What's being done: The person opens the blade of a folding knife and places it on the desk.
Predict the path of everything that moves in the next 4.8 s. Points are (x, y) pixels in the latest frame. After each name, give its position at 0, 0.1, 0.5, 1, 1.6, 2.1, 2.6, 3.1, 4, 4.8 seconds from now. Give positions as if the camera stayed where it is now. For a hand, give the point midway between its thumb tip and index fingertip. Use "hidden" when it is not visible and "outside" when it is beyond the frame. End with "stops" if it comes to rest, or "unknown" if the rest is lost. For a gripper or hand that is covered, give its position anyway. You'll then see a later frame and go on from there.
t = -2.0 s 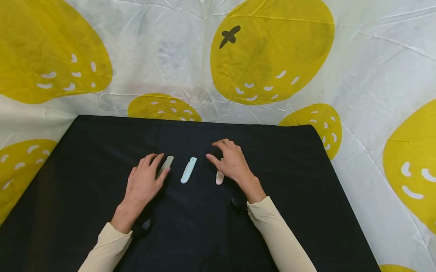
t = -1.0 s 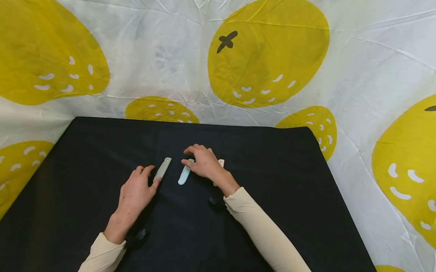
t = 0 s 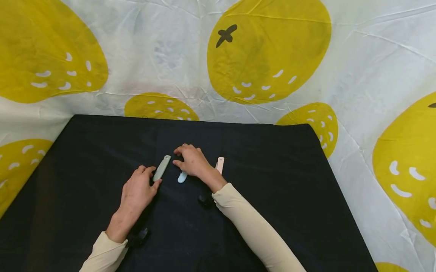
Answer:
left hand: (160, 176) (160, 177) (160, 177) (159, 174) (160, 167) (157, 161) (155, 156) (154, 155) (160, 158) (154, 159)
right hand: (177, 158) (176, 159) (173, 160) (174, 159) (178, 153) (176, 158) (171, 168) (170, 169) (165, 163) (173, 156)

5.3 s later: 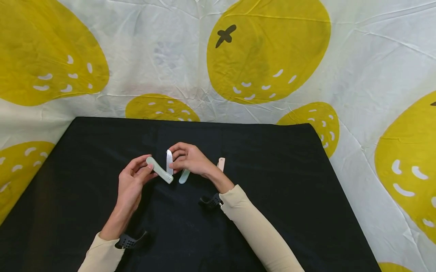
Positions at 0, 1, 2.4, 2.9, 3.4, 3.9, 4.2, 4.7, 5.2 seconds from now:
green folding knife: (163, 171) (167, 171) (168, 164) (168, 163) (165, 160) (163, 160) (166, 160) (166, 160) (165, 164)
left hand: (155, 160) (157, 170) (157, 174) (158, 177) (157, 175) (159, 175) (160, 177) (161, 179) (161, 183)
right hand: (172, 160) (175, 159) (183, 147) (185, 146) (185, 144) (182, 141) (181, 140) (178, 142) (175, 148)

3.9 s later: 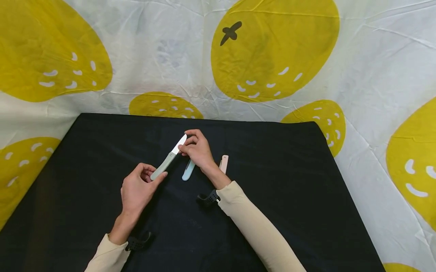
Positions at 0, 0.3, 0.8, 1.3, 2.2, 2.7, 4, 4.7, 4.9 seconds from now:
green folding knife: (168, 160) (170, 159) (171, 160) (169, 165) (168, 170) (176, 164) stops
left hand: (162, 173) (163, 176) (164, 177) (165, 181) (166, 182) (173, 176) (190, 180) (188, 175) (185, 170)
right hand: (185, 140) (185, 139) (182, 140) (178, 146) (179, 148) (190, 142) (197, 159) (198, 157) (199, 154)

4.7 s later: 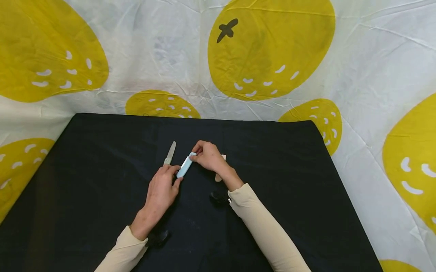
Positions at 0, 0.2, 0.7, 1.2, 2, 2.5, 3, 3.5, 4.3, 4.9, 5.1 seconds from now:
light blue folding knife: (186, 165) (183, 162) (178, 159) (179, 163) (179, 166) (180, 169) (180, 172) (182, 169) (179, 163) (183, 172) (184, 173)
left hand: (184, 174) (181, 169) (175, 159) (174, 158) (175, 159) (177, 159) (178, 161) (178, 160) (175, 155) (181, 169) (181, 170)
right hand: (195, 156) (195, 152) (191, 156) (190, 164) (188, 170) (183, 162) (184, 166) (188, 162) (186, 158) (188, 163) (188, 163)

